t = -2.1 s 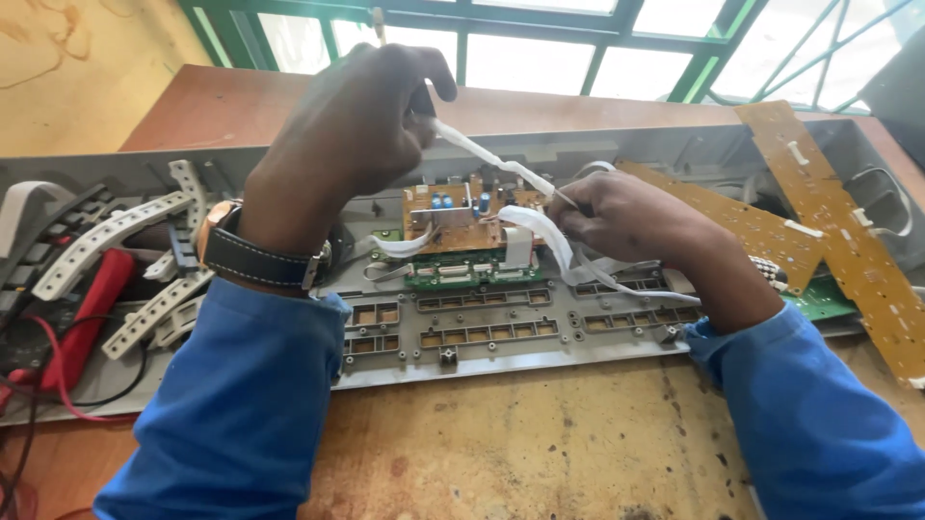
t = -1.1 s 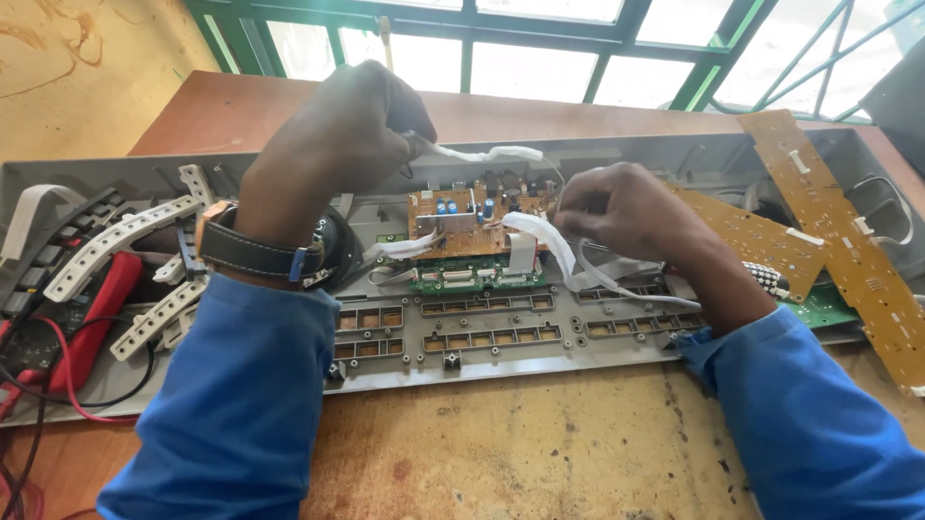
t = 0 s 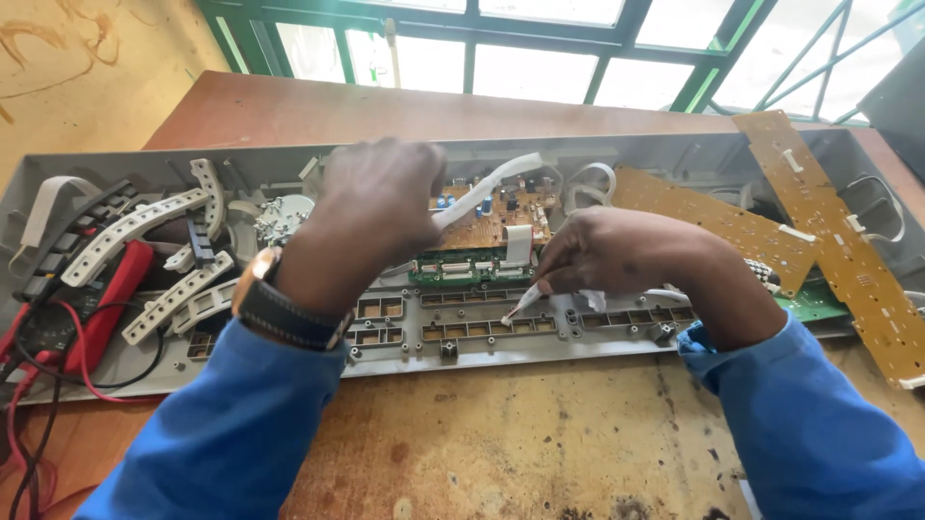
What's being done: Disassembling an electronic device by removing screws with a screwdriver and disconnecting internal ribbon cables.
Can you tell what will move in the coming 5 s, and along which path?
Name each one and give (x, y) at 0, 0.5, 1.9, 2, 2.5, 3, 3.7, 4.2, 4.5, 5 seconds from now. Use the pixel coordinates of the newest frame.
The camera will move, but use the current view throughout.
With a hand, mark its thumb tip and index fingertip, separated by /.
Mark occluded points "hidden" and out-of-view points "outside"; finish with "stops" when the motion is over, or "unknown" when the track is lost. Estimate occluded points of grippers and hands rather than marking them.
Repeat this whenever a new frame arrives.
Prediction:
stars-and-stripes screwdriver: (757, 273) (757, 273) (755, 173) (730, 187) hidden hidden outside outside outside outside
long white ribbon cable: (481, 189) (422, 177) (381, 190) (381, 190) (429, 221) (430, 241) (493, 229) stops
thin white ribbon cable: (665, 293) (665, 293) (689, 214) (649, 231) (645, 224) (641, 217) hidden hidden hidden hidden
left hand: (442, 226)/(428, 210) (364, 190)/(362, 192) (530, 196)/(529, 148) (529, 181)/(528, 128) (574, 265)/(569, 291) (577, 293)/(593, 273) (563, 134)/(558, 147) (569, 129)/(568, 130) (564, 131)/(562, 135) (580, 107)/(583, 113)
right hand: (544, 289)/(528, 293) (611, 188)/(605, 194) (737, 153)/(724, 166) (710, 184)/(705, 180) unknown

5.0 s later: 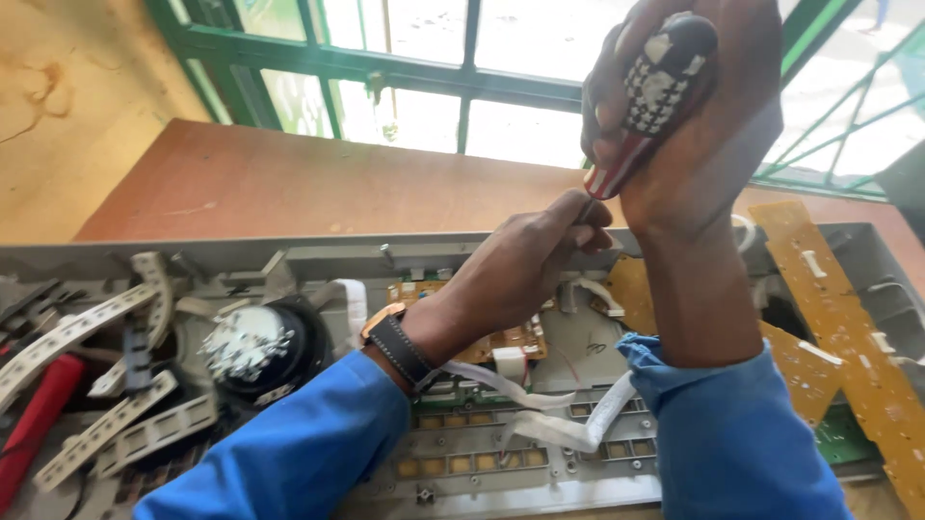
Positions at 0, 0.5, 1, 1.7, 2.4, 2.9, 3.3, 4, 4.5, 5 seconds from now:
stars-and-stripes screwdriver: (614, 165) (612, 148) (610, 155) (598, 154) (605, 162) (594, 159) (587, 156) (658, 151) (723, 137) (690, 149)
left hand: (588, 232)/(591, 237) (585, 228)/(577, 237) (587, 230)/(579, 238) (592, 235)/(555, 236) (585, 229)/(575, 231) (603, 229)/(557, 234) (591, 229)/(576, 227) (561, 262)/(585, 229) (475, 250)/(512, 204) (297, 309)/(277, 272)
right hand: outside/(620, 71) (683, 19)/outside (688, 31)/(643, 46) (682, 47)/(611, 36) (579, 61)/(608, 113) (549, 69)/(601, 127) (539, 77)/(589, 78) (698, 38)/(682, 95) (741, 112)/(737, 91) (732, 74)/(715, 114)

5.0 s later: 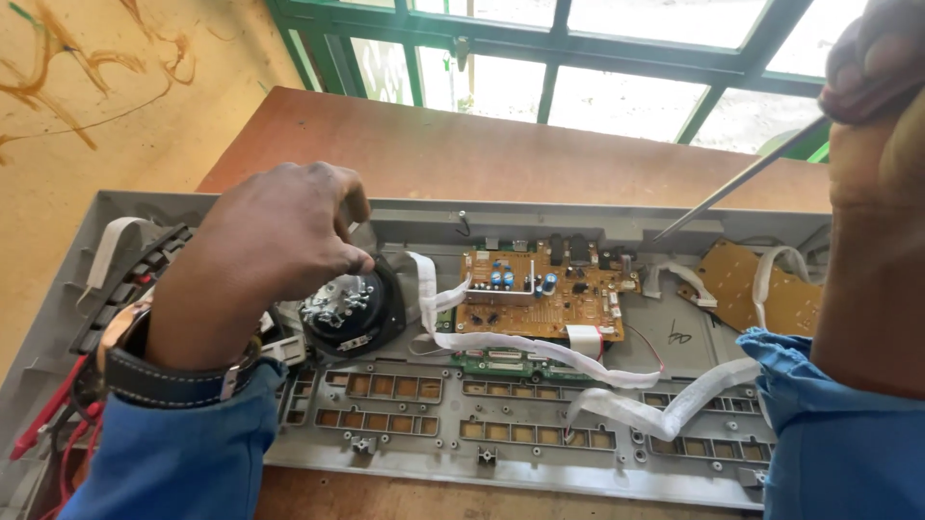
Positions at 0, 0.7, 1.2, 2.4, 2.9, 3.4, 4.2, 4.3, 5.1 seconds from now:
stars-and-stripes screwdriver: (827, 118) (733, 127) (699, 136) (689, 138) (699, 128) (682, 124) (682, 132) (676, 131) (753, 127)
left hand: (379, 267)/(363, 231) (640, 230)/(638, 228) (630, 234)/(609, 245) (628, 238)/(609, 247) (653, 200)/(669, 196) (645, 205)/(658, 197) (653, 208)/(640, 209) (670, 207)/(621, 210) (627, 258)/(651, 217)
right hand: (902, 24)/(868, 75) outside/(749, 53) outside/(702, 62) outside/(735, 27) outside outside/(713, 15) (656, 41)/(664, 91) (645, 44)/(669, 105) outside/(813, 56)

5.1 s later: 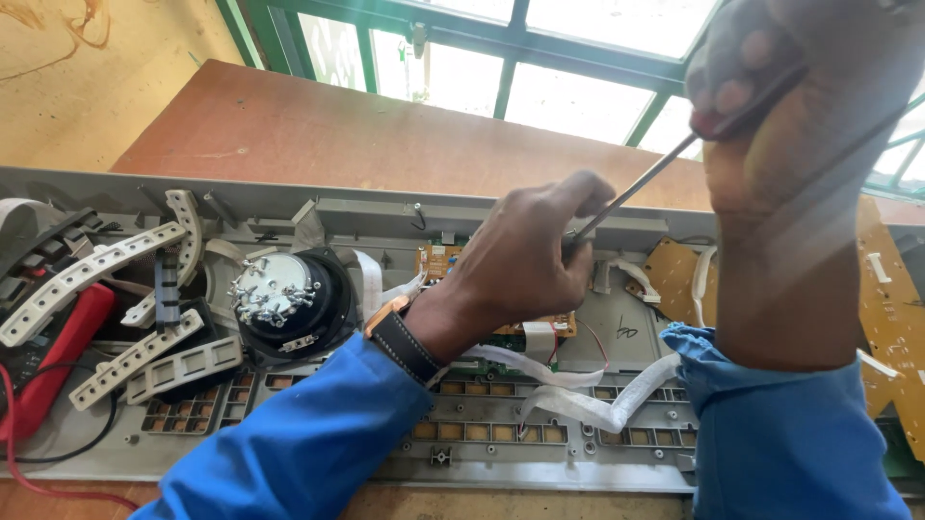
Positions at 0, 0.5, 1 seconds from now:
stars-and-stripes screwdriver: (708, 124) (795, 108) (772, 116)
left hand: (586, 250)/(610, 210) (416, 220)/(424, 240) (341, 257)/(293, 223)
right hand: outside/(764, 58) (862, 33)/(866, 69) (842, 18)/(831, 40)

